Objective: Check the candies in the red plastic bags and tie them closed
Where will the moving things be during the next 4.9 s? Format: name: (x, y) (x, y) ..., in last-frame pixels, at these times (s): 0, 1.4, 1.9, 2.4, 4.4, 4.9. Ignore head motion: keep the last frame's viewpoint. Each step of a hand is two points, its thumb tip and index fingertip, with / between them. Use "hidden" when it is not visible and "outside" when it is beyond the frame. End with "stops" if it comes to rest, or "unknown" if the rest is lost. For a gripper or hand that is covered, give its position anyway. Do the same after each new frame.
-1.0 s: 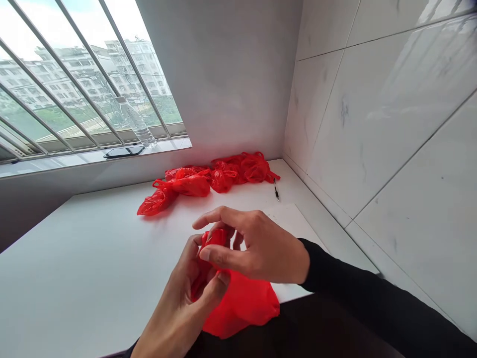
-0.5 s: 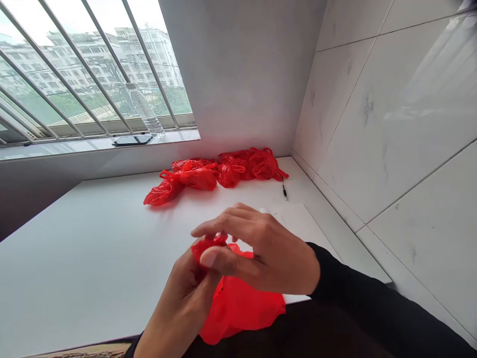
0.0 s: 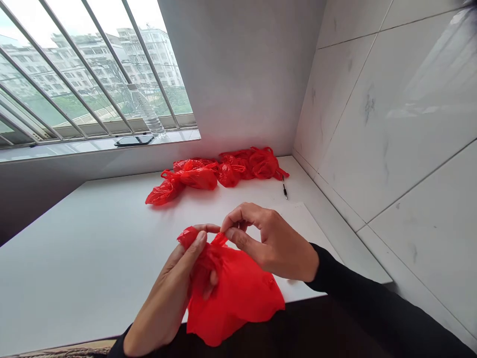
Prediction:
red plastic candy bag: (233, 288) (236, 273) (236, 260) (246, 256) hidden hidden
left hand: (209, 234)/(217, 231) (184, 268)/(172, 286) (221, 233)/(221, 225) (232, 247)/(226, 233) unknown
right hand: (227, 238)/(222, 241) (269, 230)/(277, 240) (227, 242)/(226, 223) (234, 262)/(233, 236) (253, 285)/(251, 271) (251, 284)/(252, 272)

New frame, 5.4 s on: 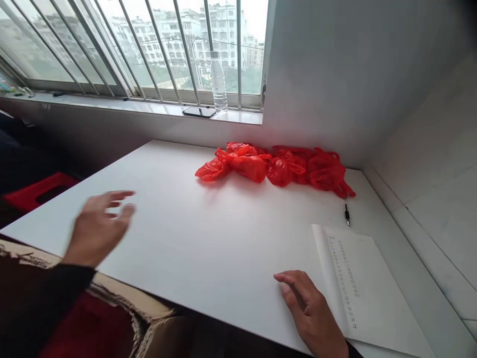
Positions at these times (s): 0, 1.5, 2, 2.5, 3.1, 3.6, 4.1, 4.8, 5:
red plastic candy bag: (212, 170) (261, 284) (264, 269) (262, 266) (265, 275) (260, 275) (274, 297) (282, 311) (279, 312)
left hand: (137, 202)/(142, 192) (268, 262)/(263, 270) (243, 239)/(243, 246) (238, 233)/(233, 231) (252, 238)/(239, 230) (248, 243)/(242, 244) unknown
right hand: (285, 289)/(276, 281) (307, 317)/(301, 300) (333, 302)/(331, 291) (352, 291)/(344, 288) outside outside outside (336, 333)/(331, 333) (301, 323)/(290, 318)

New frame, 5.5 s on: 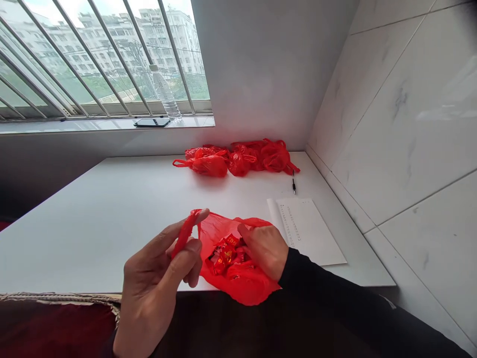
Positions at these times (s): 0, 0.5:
left hand: (195, 242)/(200, 215) (203, 240)/(210, 218)
right hand: (249, 245)/(244, 238) (256, 264)/(256, 260)

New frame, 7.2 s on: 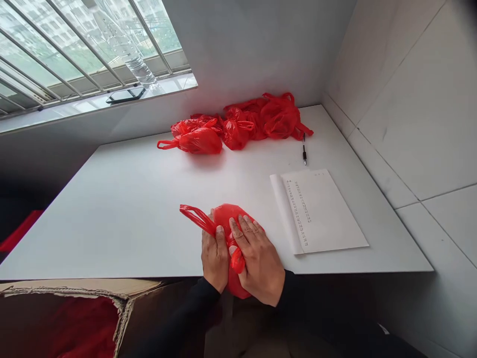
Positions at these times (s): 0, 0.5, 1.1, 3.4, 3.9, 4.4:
left hand: (218, 227)/(217, 211) (224, 228)/(231, 216) (224, 230)/(229, 216) unknown
right hand: (236, 254)/(230, 222) (236, 252)/(231, 224) (237, 252)/(232, 225) (249, 274)/(245, 253) (237, 268)/(228, 258) (220, 236)/(207, 235)

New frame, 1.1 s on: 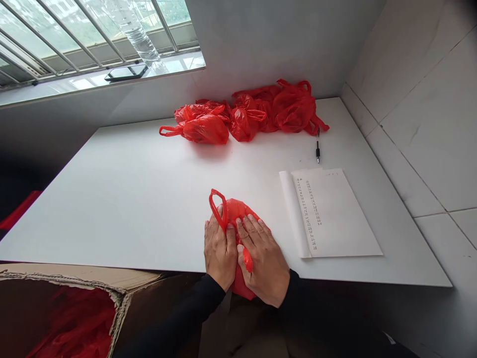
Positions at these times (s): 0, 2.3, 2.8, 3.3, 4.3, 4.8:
red plastic candy bag: (206, 130) (206, 130) (206, 130) (206, 130) (208, 220) (235, 238)
right hand: (241, 250)/(236, 222) (253, 274)/(249, 252) (240, 267)/(231, 256) (224, 232)/(210, 230) (220, 236)/(210, 206) (258, 239)/(251, 236)

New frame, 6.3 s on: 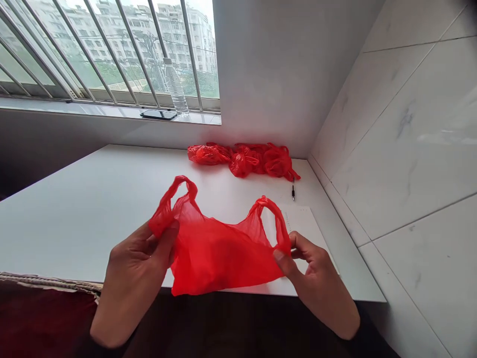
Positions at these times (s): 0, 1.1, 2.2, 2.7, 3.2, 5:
red plastic candy bag: (222, 255) (221, 266) (215, 287) (216, 283) (226, 280) (231, 256)
left hand: (180, 223)/(172, 246) (187, 243)/(163, 245) (177, 254)/(178, 268) (182, 254)/(194, 234) (200, 275)/(192, 234) unknown
right hand: (277, 248)/(284, 262) (307, 255)/(309, 236) unknown

